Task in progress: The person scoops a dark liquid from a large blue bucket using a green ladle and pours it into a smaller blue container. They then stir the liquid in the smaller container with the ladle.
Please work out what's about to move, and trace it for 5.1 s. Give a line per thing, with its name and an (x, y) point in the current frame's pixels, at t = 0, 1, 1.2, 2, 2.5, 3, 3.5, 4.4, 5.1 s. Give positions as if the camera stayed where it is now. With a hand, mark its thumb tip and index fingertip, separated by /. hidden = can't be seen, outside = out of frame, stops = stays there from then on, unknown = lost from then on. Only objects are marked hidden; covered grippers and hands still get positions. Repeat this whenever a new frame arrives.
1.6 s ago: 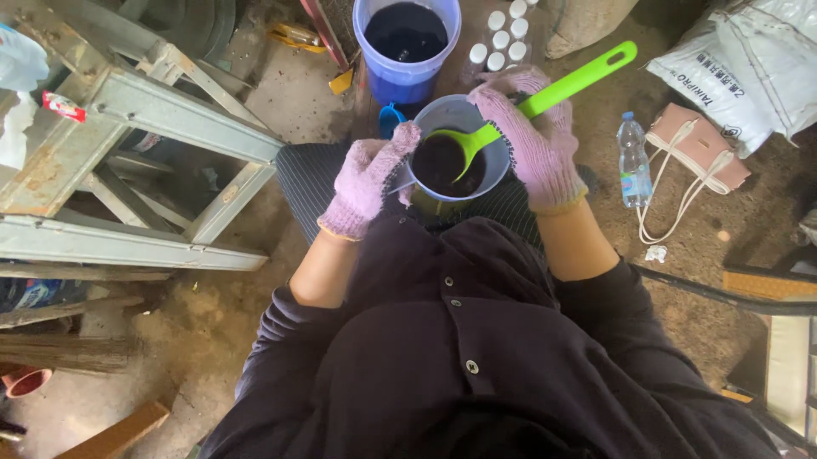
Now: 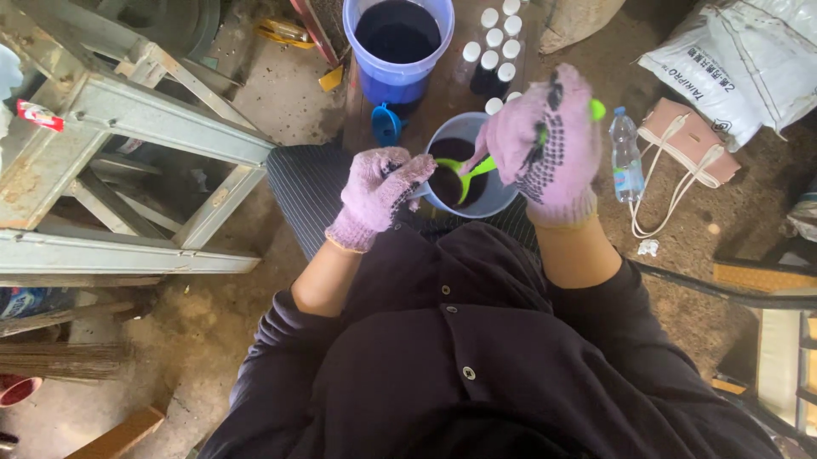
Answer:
green plastic ladle: (508, 154) (505, 150) (500, 164) (517, 165) (490, 166) (490, 180) (485, 176) (489, 179) (512, 153)
small translucent blue pitcher: (468, 167) (468, 166) (459, 161) (447, 161) (445, 152) (463, 171) (456, 169) (460, 177) (447, 164)
left hand: (430, 158)/(408, 196) (433, 164)/(414, 201) (420, 158)/(406, 198) (395, 162)/(407, 174) (394, 159)/(408, 161) (419, 171)/(427, 183) (413, 169)/(414, 191) (413, 176)/(407, 205) (392, 170)/(393, 206)
right hand: (583, 89)/(528, 146) (557, 141)/(502, 176) (555, 157)/(503, 182) (596, 191)/(558, 201) (530, 169)/(506, 205) (487, 202)/(493, 217) (463, 199)/(473, 214) (475, 201)/(488, 222) (652, 99)/(576, 158)

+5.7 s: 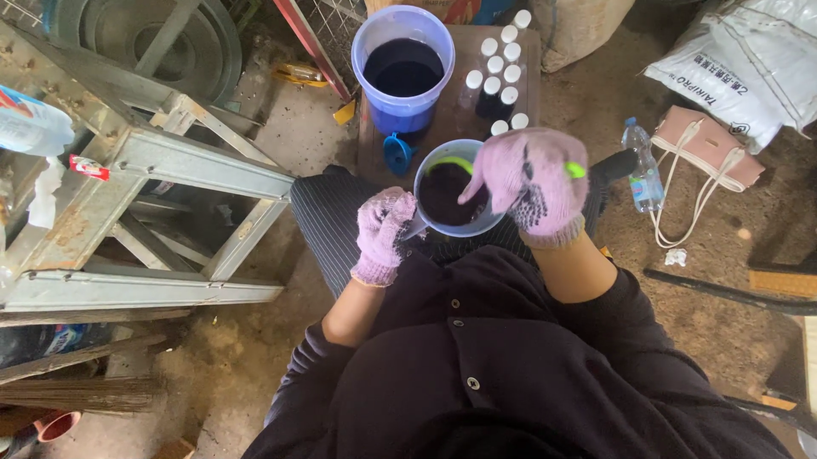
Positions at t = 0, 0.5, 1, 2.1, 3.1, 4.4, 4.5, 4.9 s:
green plastic ladle: (495, 173) (482, 182) (491, 181) (488, 198) (476, 187) (469, 200) stops
left hand: (419, 202)/(414, 225) (420, 201)/(412, 232) (409, 200)/(405, 229) (408, 196)/(399, 229) (426, 200)/(413, 232) (422, 198)/(419, 227) (421, 195)/(421, 216) (431, 197)/(430, 213)
right hand: (504, 177)/(505, 200) (482, 189)/(473, 217) (534, 192)/(507, 205) (495, 212)/(492, 211) (476, 217)/(465, 216) (449, 239)/(466, 242) (485, 224)/(491, 226) (441, 230)/(464, 239)

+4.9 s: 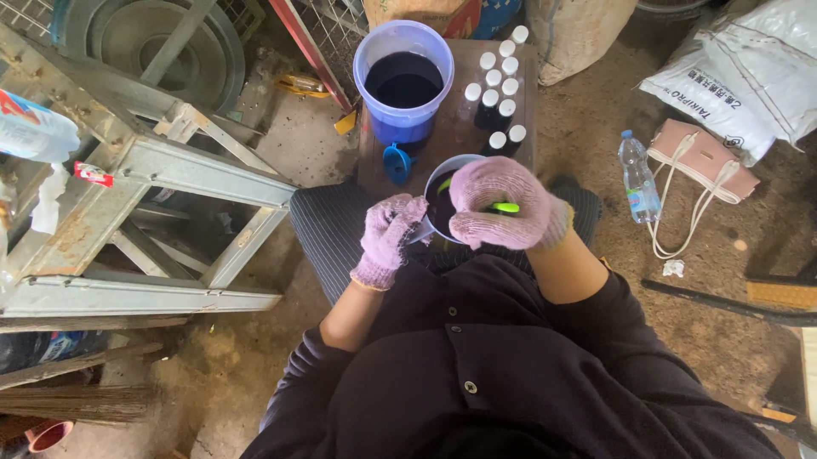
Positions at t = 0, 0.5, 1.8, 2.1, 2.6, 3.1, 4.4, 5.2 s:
left hand: (433, 202)/(432, 218) (430, 200)/(426, 232) (429, 204)/(420, 231) (425, 203)/(418, 234) (422, 199)/(414, 232) (422, 199)/(416, 226) (426, 206)/(421, 233) (425, 211)/(412, 242)
right hand: (444, 232)/(467, 242) (442, 246)/(471, 253) (452, 233)/(470, 241) (465, 256)/(470, 254) (458, 227)/(475, 240) (455, 228)/(471, 239) (452, 243)/(467, 247) (460, 243)/(463, 250)

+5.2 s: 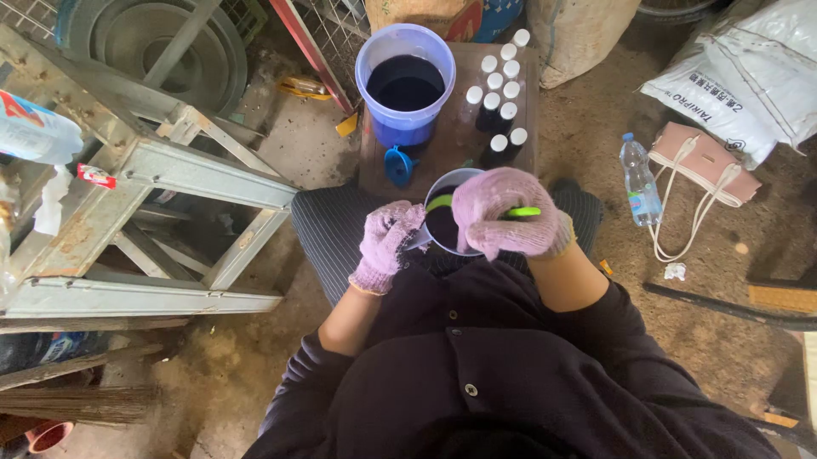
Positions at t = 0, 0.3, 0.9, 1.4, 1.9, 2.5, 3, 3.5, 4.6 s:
green plastic ladle: (477, 213) (484, 206) (481, 206) (480, 218) (476, 215) (471, 214) (478, 190) (488, 158) (541, 151)
small translucent blue pitcher: (463, 212) (464, 210) (459, 208) (458, 208) (455, 206) (453, 207) (443, 197) (436, 184) (448, 189)
left hand: (425, 213)/(412, 244) (425, 214)/(415, 245) (421, 211)/(416, 240) (423, 210)/(418, 235) (414, 210)/(414, 225) (416, 208)/(412, 234) (400, 199)/(400, 230) (400, 193)/(392, 219) (390, 191)/(401, 224)
right hand: (460, 245)/(464, 252) (461, 230)/(472, 239) (451, 232)/(466, 238) (456, 252)/(482, 257) (464, 250)/(482, 258) (455, 245)/(472, 251) (469, 190)/(476, 210) (478, 121)/(481, 123) (651, 104)/(633, 85)

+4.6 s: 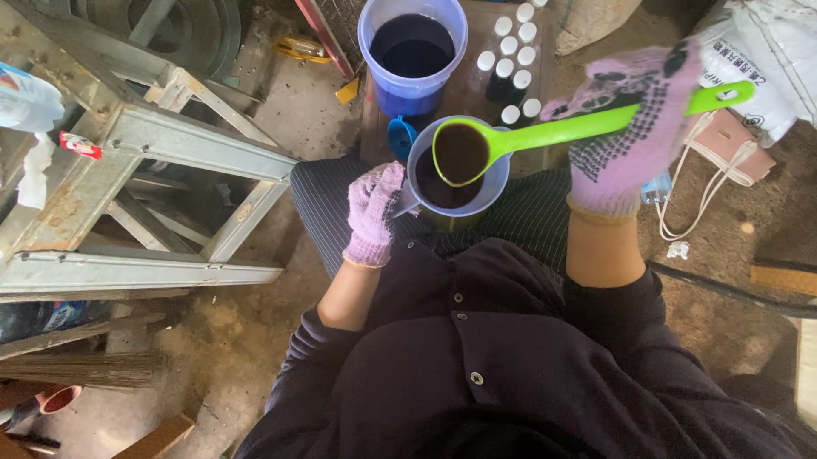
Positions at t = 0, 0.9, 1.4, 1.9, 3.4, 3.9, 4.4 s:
green plastic ladle: (562, 130) (597, 125) (518, 160) (489, 142) (597, 102) (602, 108) (540, 132)
small translucent blue pitcher: (458, 168) (456, 167) (450, 161) (435, 153) (443, 156) stops
left hand: (397, 170)/(407, 205) (398, 162)/(411, 202) (395, 162)/(405, 188) (399, 166)/(388, 196) (394, 152)/(408, 196) stops
right hand: (689, 79)/(673, 58) (790, 187)/(668, 133) (606, 95)/(574, 67) (512, 106)/(478, 107) (684, 68)/(772, 46) (800, 171)/(694, 139) (591, 66)/(552, 94)

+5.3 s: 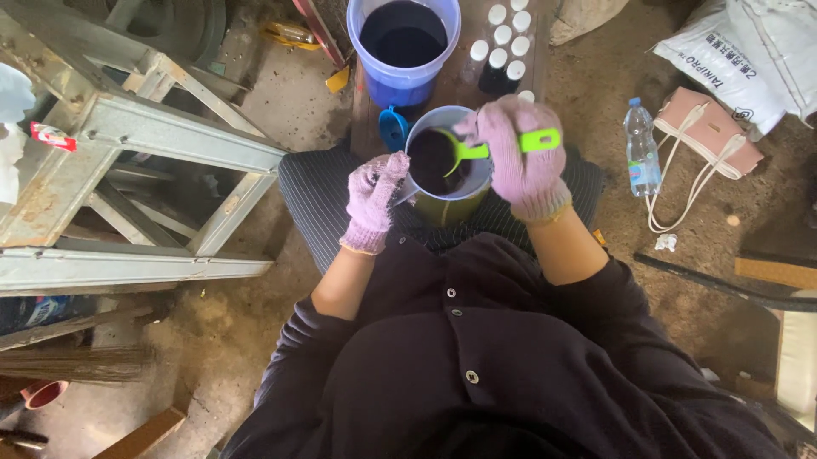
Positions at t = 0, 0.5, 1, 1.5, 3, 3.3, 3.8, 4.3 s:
green plastic ladle: (483, 149) (480, 156) (480, 158) (471, 164) (476, 163) (486, 165) (488, 158) (492, 167)
small translucent blue pitcher: (449, 156) (450, 155) (445, 149) (441, 150) (454, 164) (458, 171) (462, 172) (464, 177)
left hand: (407, 152)/(409, 189) (405, 153)/(410, 186) (399, 152)/(403, 183) (393, 154)/(402, 180) (414, 162)/(414, 193) (418, 164)/(413, 199) (418, 169)/(410, 201) (418, 171)/(417, 195)
right hand: (476, 106)/(464, 129) (488, 119)/(467, 150) (480, 148)/(462, 159) (486, 135)/(471, 150) (458, 147)/(461, 166) (465, 145)/(470, 167) (465, 134)/(471, 159) (470, 147)/(476, 169)

